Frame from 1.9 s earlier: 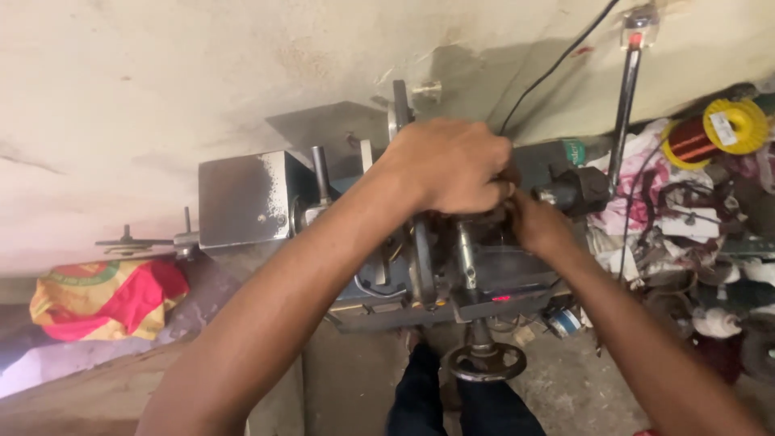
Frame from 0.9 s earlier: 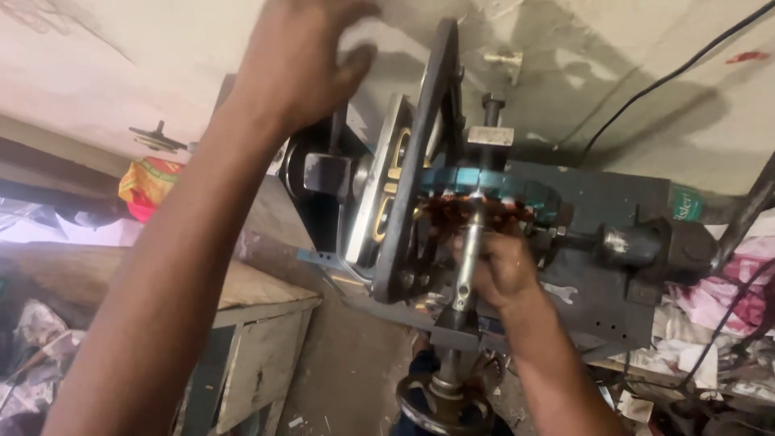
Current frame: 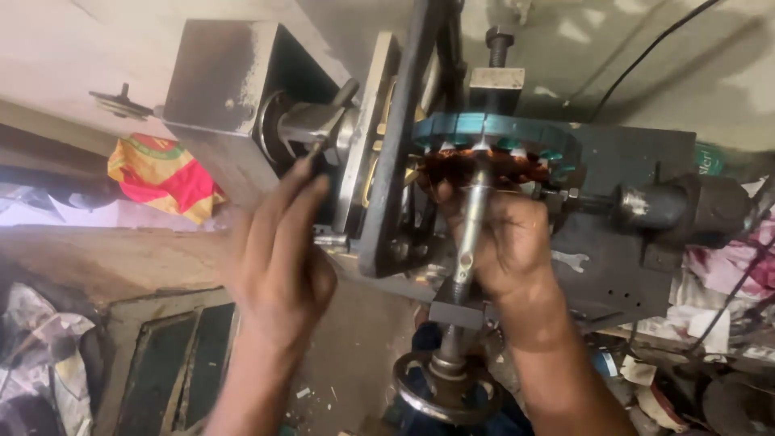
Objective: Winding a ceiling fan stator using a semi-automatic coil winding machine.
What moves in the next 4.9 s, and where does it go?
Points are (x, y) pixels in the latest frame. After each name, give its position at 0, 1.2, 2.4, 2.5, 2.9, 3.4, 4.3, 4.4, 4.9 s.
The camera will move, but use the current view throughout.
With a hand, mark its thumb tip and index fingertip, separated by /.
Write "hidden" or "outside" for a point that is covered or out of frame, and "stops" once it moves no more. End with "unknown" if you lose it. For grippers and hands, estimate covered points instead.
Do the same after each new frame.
copper-wound fan stator: (490, 151) (463, 164) (463, 162) (457, 162) (457, 161) (453, 167) (455, 185) stops
stator clamp with handwheel: (448, 385) (416, 408) (425, 412) (425, 414) (428, 418) (437, 426) outside outside outside
rotating steel winding flyer arm: (322, 128) (317, 144) stops
left hand: (283, 228)/(286, 184) (434, 296)/(420, 268) (425, 325)/(413, 290) (430, 341)/(413, 309) (459, 410)/(395, 417) (493, 397)/(479, 399) (487, 406)/(478, 423) (485, 406)/(478, 421) (487, 402)/(477, 416)
right hand: (485, 200)/(466, 181) (458, 132)/(505, 57) (462, 138)/(507, 61) (460, 138)/(505, 61) (458, 134)/(501, 57) (462, 135)/(501, 66) (465, 159)/(503, 87) stops

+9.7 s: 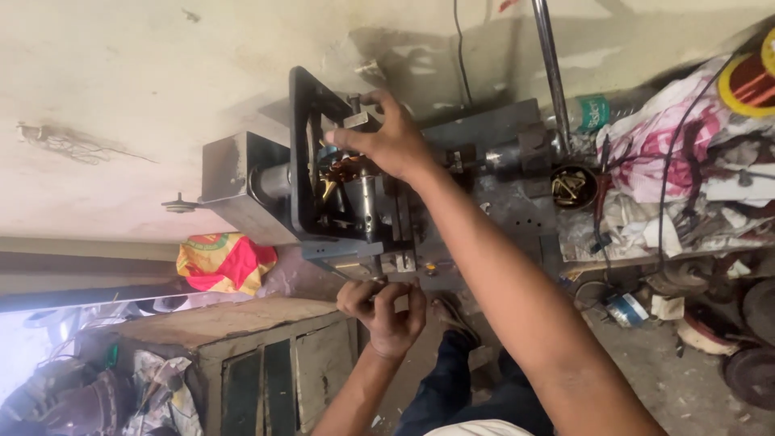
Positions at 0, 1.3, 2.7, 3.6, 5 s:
copper-wound fan stator: (349, 163) (371, 160) (364, 168) (367, 169) (371, 171)
stator clamp with handwheel: (383, 298) (365, 310) (361, 313) stops
left hand: (411, 284)/(403, 293) (418, 305)/(404, 298) stops
right hand: (332, 141)/(360, 105) (343, 148)/(366, 110) (335, 153)/(361, 114) (339, 152)/(361, 115) (342, 151)/(356, 120)

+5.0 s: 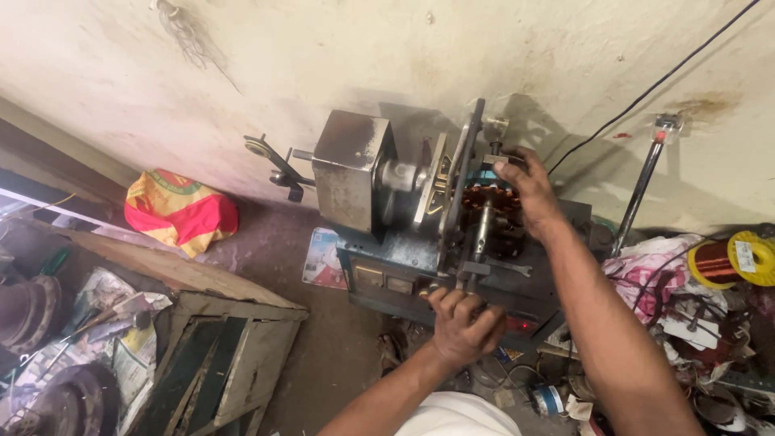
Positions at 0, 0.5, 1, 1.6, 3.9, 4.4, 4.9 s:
copper-wound fan stator: (492, 194) (488, 192) (485, 195) (484, 188) (514, 187) stops
stator clamp with handwheel: (466, 314) (466, 311) (474, 290) stops
rotating steel winding flyer arm: (401, 176) (401, 176) (412, 165) (413, 147) stops
long metal lever with red tip: (639, 191) (639, 191) (639, 191) (639, 191) hidden hidden (645, 169)
left hand: (502, 320)/(500, 314) (502, 320)/(500, 311) (403, 123)/(398, 109) (420, 229)/(426, 210) (509, 161)/(539, 134) (525, 160)/(539, 156) (523, 159)/(531, 154)
right hand: (500, 167)/(504, 148) (497, 167)/(506, 147) (512, 249)/(499, 233) (484, 218)/(471, 207) unknown

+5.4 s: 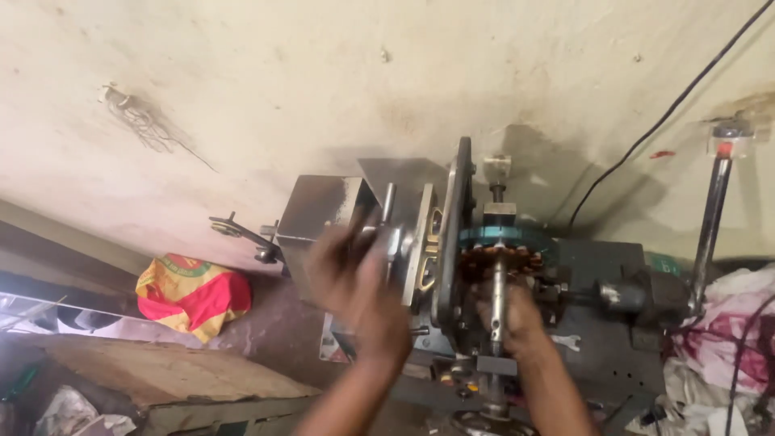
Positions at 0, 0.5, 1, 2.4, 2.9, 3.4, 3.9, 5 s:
copper-wound fan stator: (501, 248) (488, 235) (489, 244) (481, 239) (477, 240) (475, 242) (471, 240) (480, 271)
stator clamp with handwheel: (494, 425) (494, 425) (494, 425) (480, 389) (477, 386) (473, 390) (474, 405) outside
rotating steel winding flyer arm: (385, 240) (365, 226) (370, 236) stops
left hand: (389, 262)/(363, 236) (410, 239)/(408, 231) (359, 138)/(363, 124) (442, 371)/(438, 364) (443, 372)/(440, 364) (440, 389)/(438, 372) (517, 421)/(522, 411) outside/(517, 418)
right hand: (483, 283)/(480, 263) (478, 267)/(476, 257) (476, 267)/(467, 254) (488, 206)/(507, 182) (483, 211)/(508, 183) (481, 210)/(505, 182) (478, 218)/(503, 187) (438, 269)/(449, 238)

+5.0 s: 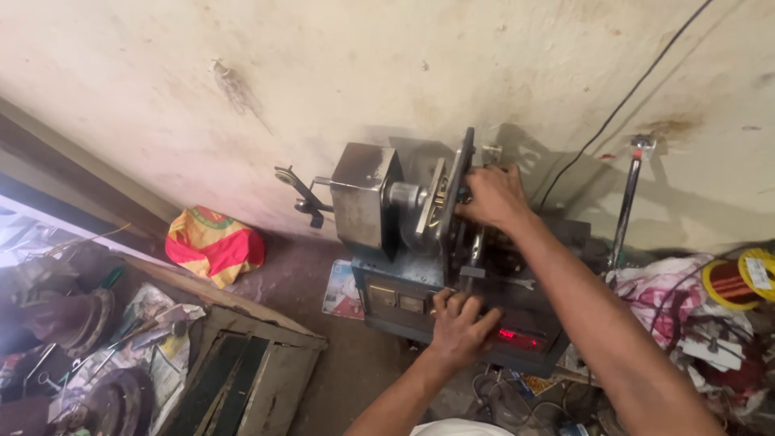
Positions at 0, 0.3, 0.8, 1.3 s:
copper-wound fan stator: (482, 230) (484, 230) (481, 207) (481, 207)
right hand: (456, 212)/(466, 193) (457, 212)/(467, 189) (530, 253)/(537, 242) (523, 244)/(528, 240)

